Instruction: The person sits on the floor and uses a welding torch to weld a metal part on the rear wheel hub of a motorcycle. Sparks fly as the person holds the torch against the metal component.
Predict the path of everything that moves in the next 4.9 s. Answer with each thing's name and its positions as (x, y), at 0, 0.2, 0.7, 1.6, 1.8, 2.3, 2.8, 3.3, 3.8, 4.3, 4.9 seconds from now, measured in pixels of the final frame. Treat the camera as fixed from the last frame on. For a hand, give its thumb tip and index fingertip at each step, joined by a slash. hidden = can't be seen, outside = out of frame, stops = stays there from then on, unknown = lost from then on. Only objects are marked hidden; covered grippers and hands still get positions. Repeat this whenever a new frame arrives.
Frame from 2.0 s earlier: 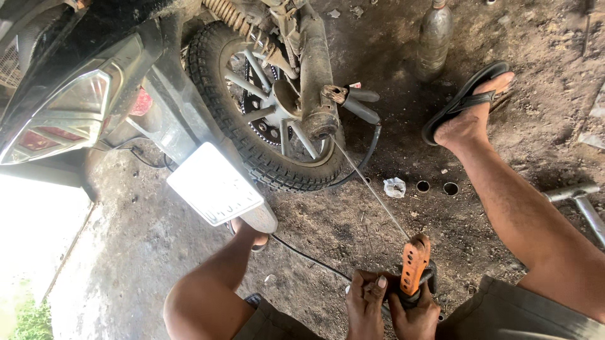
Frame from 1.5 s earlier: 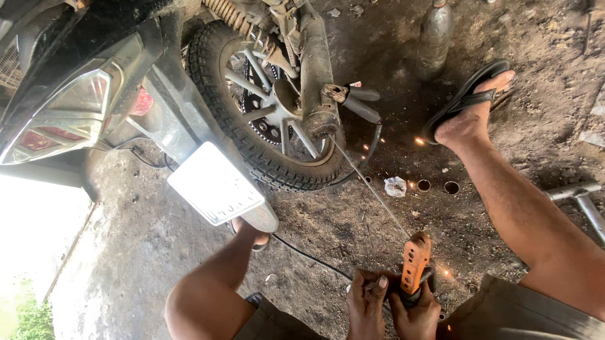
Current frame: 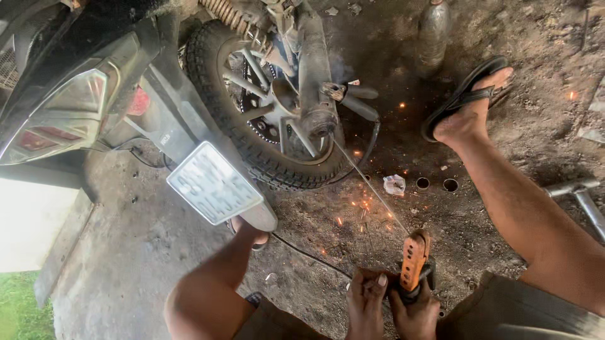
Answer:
orange welding electrode holder with rod: (413, 263) (412, 262) (416, 265) (412, 273) (412, 267) (411, 261) (410, 261) (415, 258) (409, 274) (424, 283) (411, 264)
thin metal filler wire: (369, 244) (368, 244) (368, 246) (366, 245) (369, 246) (371, 245) (372, 243) (374, 248) (374, 262) (389, 267) (385, 261)
left hand: (385, 276)/(388, 276) (384, 278)/(383, 281) (385, 277)/(384, 282) (380, 280)/(377, 281) (381, 278)/(381, 282) (382, 277)/(380, 279) (382, 278)/(382, 279) (382, 282)/(378, 286) (373, 294)/(378, 296) (391, 299)/(385, 302) (390, 291)/(389, 296)
right hand: (391, 290)/(409, 280) (391, 289)/(406, 280) (394, 292)/(408, 283) (390, 294)/(401, 289) (390, 292)/(405, 281) (389, 287)/(403, 274) (389, 287)/(404, 275) (391, 289)/(403, 282) (390, 300)/(397, 289) (395, 311)/(396, 309) (393, 297)/(402, 289)

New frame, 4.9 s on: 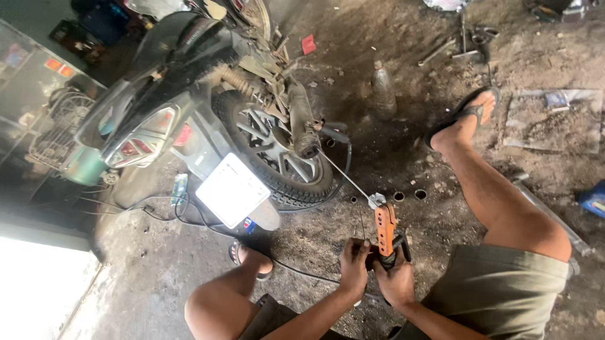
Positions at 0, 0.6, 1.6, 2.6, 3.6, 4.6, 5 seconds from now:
orange welding electrode holder with rod: (386, 231) (384, 231) (383, 231) (386, 230) (387, 231) (404, 231) (386, 232)
thin metal filler wire: (362, 221) (361, 221) (360, 222) (359, 223) (359, 224) (358, 233) (355, 230)

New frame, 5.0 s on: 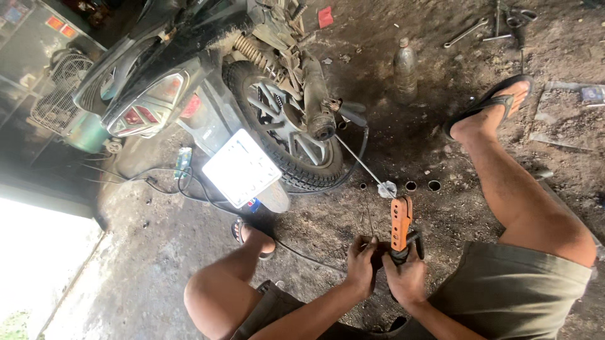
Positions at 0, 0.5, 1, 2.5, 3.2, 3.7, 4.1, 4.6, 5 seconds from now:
orange welding electrode holder with rod: (401, 225) (398, 223) (399, 225) (404, 225) (398, 222) (401, 223) (419, 220) (428, 231) (430, 242)
thin metal filler wire: (370, 220) (368, 218) (369, 220) (373, 220) (373, 218) (373, 220) (354, 186) (334, 151) (333, 147)
left hand: (377, 238)/(378, 245) (377, 237)/(377, 242) (375, 238)/(374, 247) (379, 242)/(381, 247) (379, 240)/(379, 246) (378, 238)/(379, 245) (345, 186)/(348, 190) (337, 166)/(334, 165) (335, 164)/(331, 161)
right hand: (388, 254)/(392, 252) (386, 252)/(391, 247) (385, 256)/(392, 247) (392, 254)/(397, 249) (387, 250)/(393, 247) (388, 248)/(393, 250) (401, 249)/(407, 253) (403, 253)/(413, 248) (403, 255)/(415, 255)

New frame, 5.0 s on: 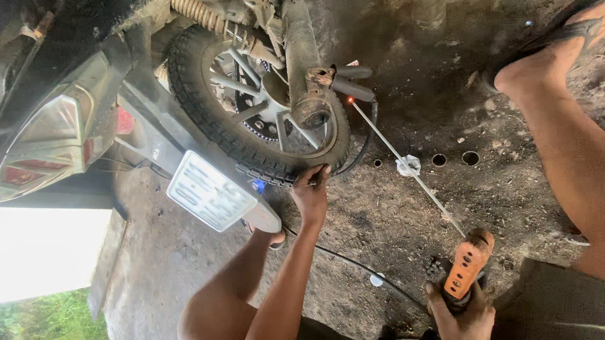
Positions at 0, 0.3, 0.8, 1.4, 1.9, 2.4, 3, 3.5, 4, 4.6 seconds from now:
orange welding electrode holder with rod: (467, 266) (464, 263) (448, 258) (436, 249) (431, 245) (428, 241) (429, 239) (425, 241) (425, 240) (419, 242)
right hand: (429, 287)/(445, 281) (431, 285)/(447, 280) (423, 285)/(439, 288) (420, 274)/(436, 274) (417, 274)/(431, 258) (415, 269)/(428, 256) (415, 269)/(424, 266) stops

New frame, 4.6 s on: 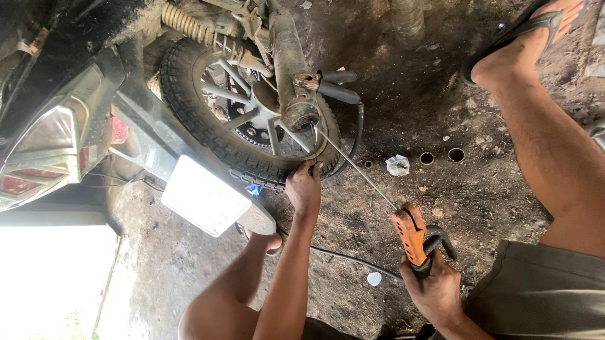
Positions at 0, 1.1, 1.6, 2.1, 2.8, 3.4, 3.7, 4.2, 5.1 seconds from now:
orange welding electrode holder with rod: (411, 235) (412, 235) (401, 239) (453, 239) (430, 235) (421, 233) (420, 232) stops
right hand: (406, 262)/(417, 257) (407, 263)/(416, 262) (407, 263)/(409, 271) (433, 260)/(440, 262) (420, 265)/(431, 260) (417, 261)/(427, 258) (416, 261)/(426, 253) stops

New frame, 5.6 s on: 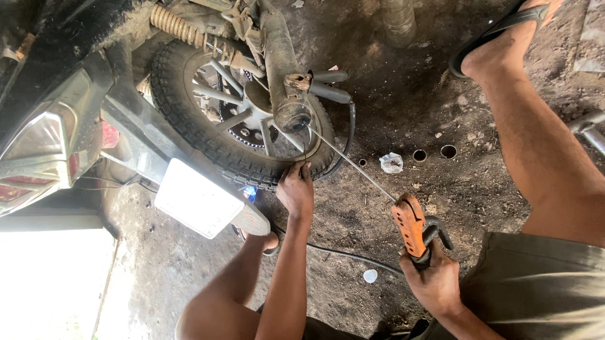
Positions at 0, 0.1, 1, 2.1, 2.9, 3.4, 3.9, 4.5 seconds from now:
left hand: (305, 165)/(303, 162) (305, 166)/(303, 162) (306, 165)/(305, 163) (297, 171)/(298, 188) (305, 164)/(306, 164) stops
right hand: (408, 255)/(415, 253) (407, 256)/(416, 252) (409, 258)/(417, 248) (435, 257)/(421, 235) (408, 253)/(419, 244) (413, 260)/(419, 256) (408, 258)/(421, 255) (406, 256)/(414, 253)

